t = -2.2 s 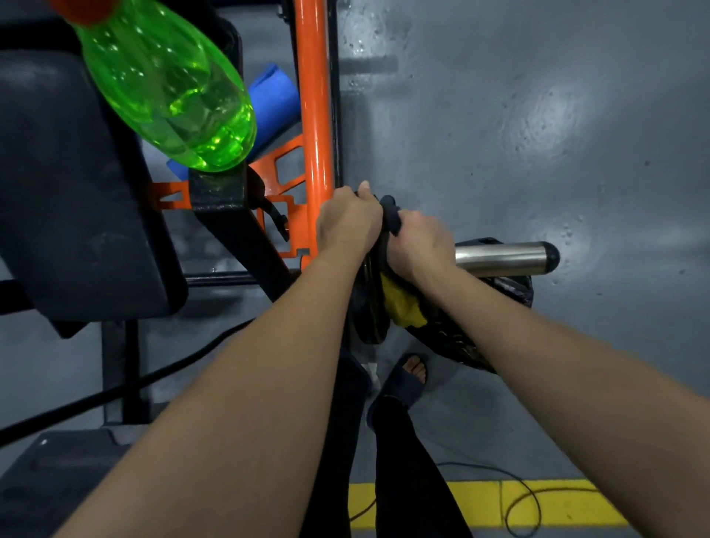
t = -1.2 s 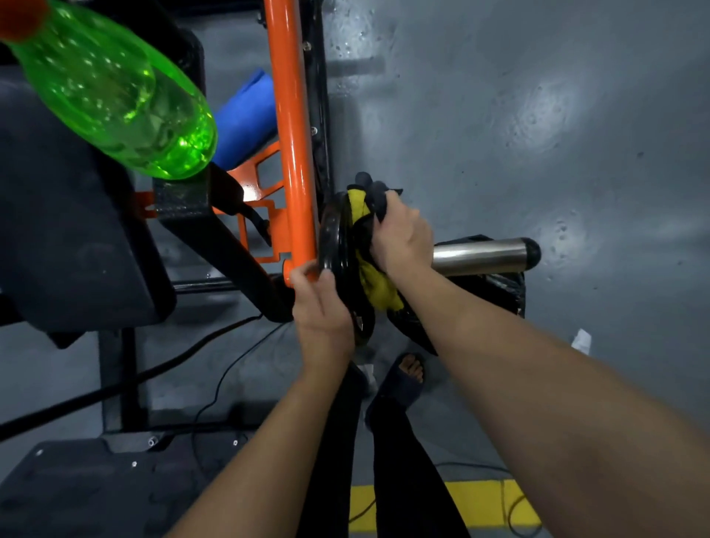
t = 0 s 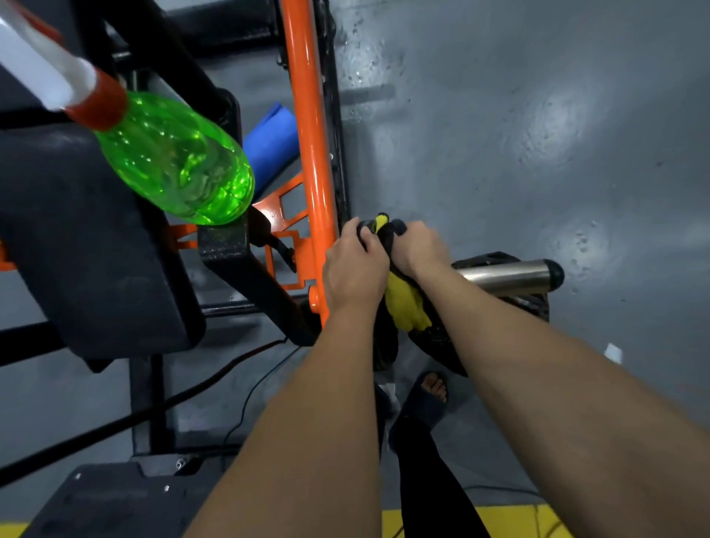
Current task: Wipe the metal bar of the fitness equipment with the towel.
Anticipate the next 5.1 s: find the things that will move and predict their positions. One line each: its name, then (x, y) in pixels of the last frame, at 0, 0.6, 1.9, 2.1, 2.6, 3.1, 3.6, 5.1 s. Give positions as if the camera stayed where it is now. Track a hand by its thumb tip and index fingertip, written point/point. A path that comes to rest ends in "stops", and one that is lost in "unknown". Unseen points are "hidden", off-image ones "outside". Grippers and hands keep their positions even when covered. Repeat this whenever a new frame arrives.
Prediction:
dark grey and yellow towel: (399, 277) (397, 278) (409, 292) (402, 283) (396, 271) (391, 268) (405, 282) (392, 273)
left hand: (363, 227)/(356, 215) (362, 232)/(353, 216) (361, 227)/(365, 232) (361, 227)/(363, 233) (363, 226)/(358, 229) (361, 227)/(354, 228) (360, 227)/(352, 226) (364, 288)/(350, 277)
right hand: (389, 226)/(398, 244) (393, 243)/(402, 255) (383, 239)/(403, 248) (388, 232)/(402, 246) (391, 221)/(393, 223) (389, 239)/(395, 217) (388, 260)/(394, 253) (402, 226)/(403, 234)

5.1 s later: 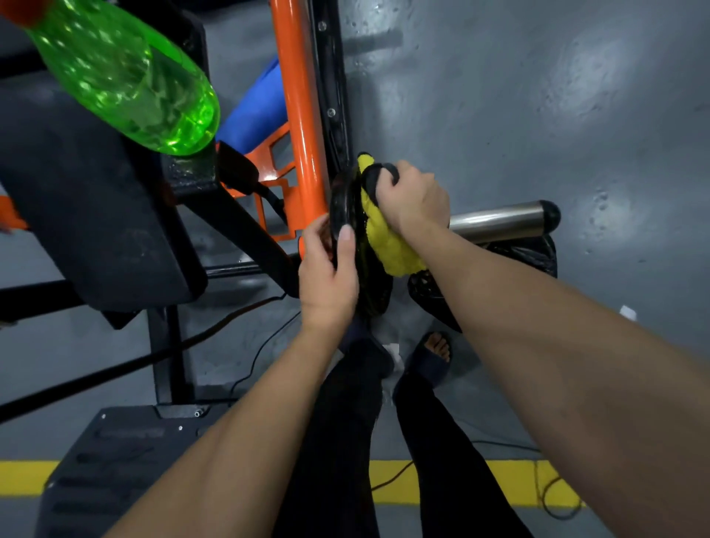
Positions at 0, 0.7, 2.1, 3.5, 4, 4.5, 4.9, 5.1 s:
dark grey and yellow towel: (383, 220) (320, 182) (348, 207) (354, 222) (358, 247) (357, 224) (359, 238) (356, 239)
small black weight plate: (358, 244) (335, 286) (350, 272) hidden hidden (358, 250) (364, 253) (364, 254)
left hand: (345, 228)/(334, 219) (313, 207)/(308, 198) (381, 162)/(357, 199) (374, 208)/(342, 210) (373, 223)/(340, 225) (362, 161)/(347, 173) (370, 184)/(353, 187) (368, 190)/(361, 197)
right hand: (391, 169)/(394, 179) (342, 140)/(384, 136) (374, 227)/(367, 215) unknown

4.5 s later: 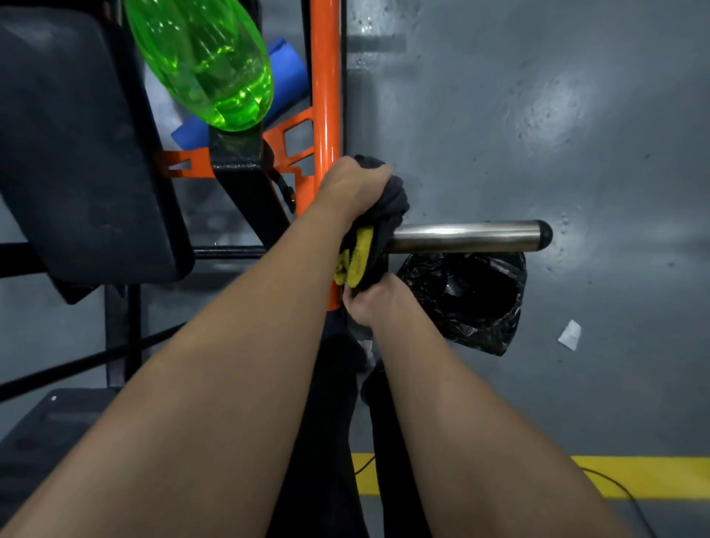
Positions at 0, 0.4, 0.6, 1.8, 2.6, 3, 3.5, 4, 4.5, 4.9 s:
dark grey and yellow towel: (373, 222) (374, 235) (373, 236) (346, 194) (370, 195) (378, 184) (386, 180) (381, 179) stops
small black weight plate: (364, 246) (366, 250) (366, 250) (368, 254) (368, 254) (369, 240) (365, 235) (367, 229) (367, 234) (366, 240)
left hand: (388, 162)/(368, 171) (394, 185)/(373, 186) (392, 191)/(382, 197) (343, 204)/(319, 180) (399, 148)/(371, 151) (386, 166)/(346, 165) (395, 139)/(355, 138) (391, 159)/(359, 153) (383, 169)/(360, 166) (387, 161)/(358, 149)
right hand: (364, 273)/(354, 266) (371, 283)/(355, 274) (375, 286)/(357, 277) (321, 186)/(338, 156) (398, 157)/(392, 180) (336, 256)/(356, 247) (342, 272)/(370, 256) (338, 241)/(360, 248) (343, 244)/(360, 241) (351, 293)/(369, 284)

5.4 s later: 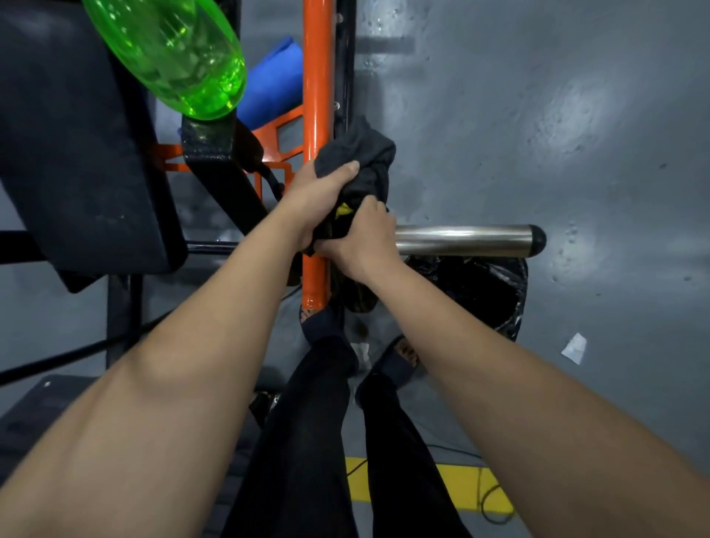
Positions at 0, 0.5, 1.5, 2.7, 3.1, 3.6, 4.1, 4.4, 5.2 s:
left hand: (358, 165)/(353, 163) (359, 162)/(348, 159) (359, 159)/(348, 155) (366, 148)/(351, 162) (360, 160)/(349, 166) (355, 155)/(347, 164) (355, 156)/(348, 167) (357, 155)/(350, 164) (362, 147)/(347, 167)
right hand: (311, 240)/(349, 210) (318, 246)/(345, 235) (333, 257)/(334, 265) (325, 272)/(348, 244) (320, 229)/(335, 237) (342, 304)/(350, 291) (326, 243)/(326, 248) (331, 313)/(352, 294) (330, 268)/(350, 246)

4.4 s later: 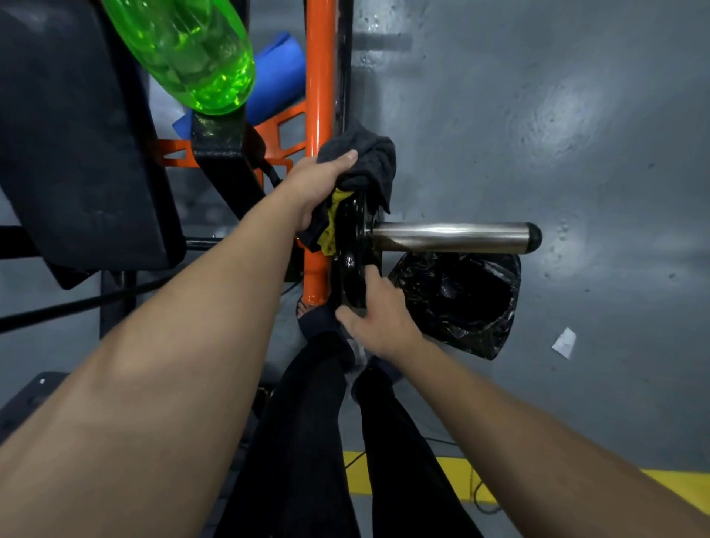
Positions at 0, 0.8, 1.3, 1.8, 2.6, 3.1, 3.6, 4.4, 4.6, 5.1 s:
right hand: (334, 308)/(354, 290) (334, 265)/(353, 243) (325, 198)/(355, 198) (336, 264)/(340, 259) (341, 300)/(362, 292) (333, 220)/(350, 221) (328, 254)/(354, 252) (344, 305)/(359, 299) (359, 242)/(376, 246) (331, 254)/(350, 237)

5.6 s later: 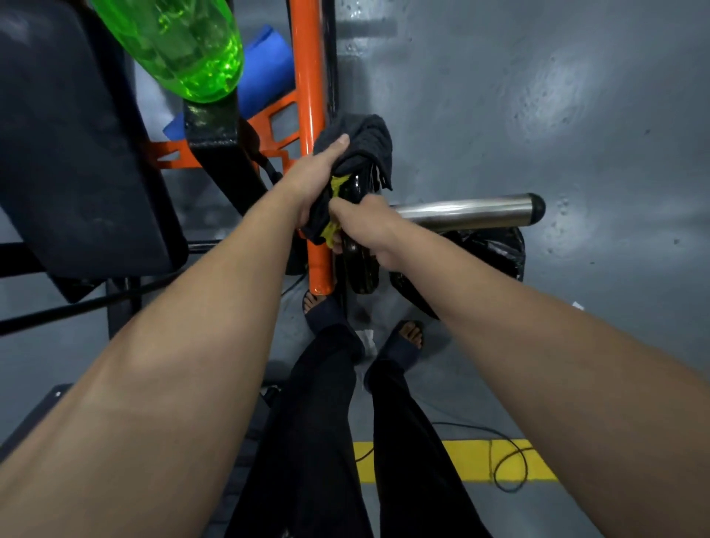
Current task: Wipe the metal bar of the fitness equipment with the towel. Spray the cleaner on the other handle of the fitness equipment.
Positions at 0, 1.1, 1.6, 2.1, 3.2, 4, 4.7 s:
small black weight plate: (359, 222) (363, 226) (358, 217) (361, 220) (358, 220) (363, 229) outside
left hand: (350, 138)/(352, 159) (353, 138)/(358, 162) (353, 140)/(360, 163) (348, 138)/(354, 161) (350, 139)/(348, 162) (347, 156)/(341, 157) unknown
right hand: (330, 213)/(335, 220) (323, 186)/(370, 173) (329, 232)/(351, 232) (337, 213)/(344, 222) (335, 270)/(360, 263) (354, 241)/(375, 224) unknown

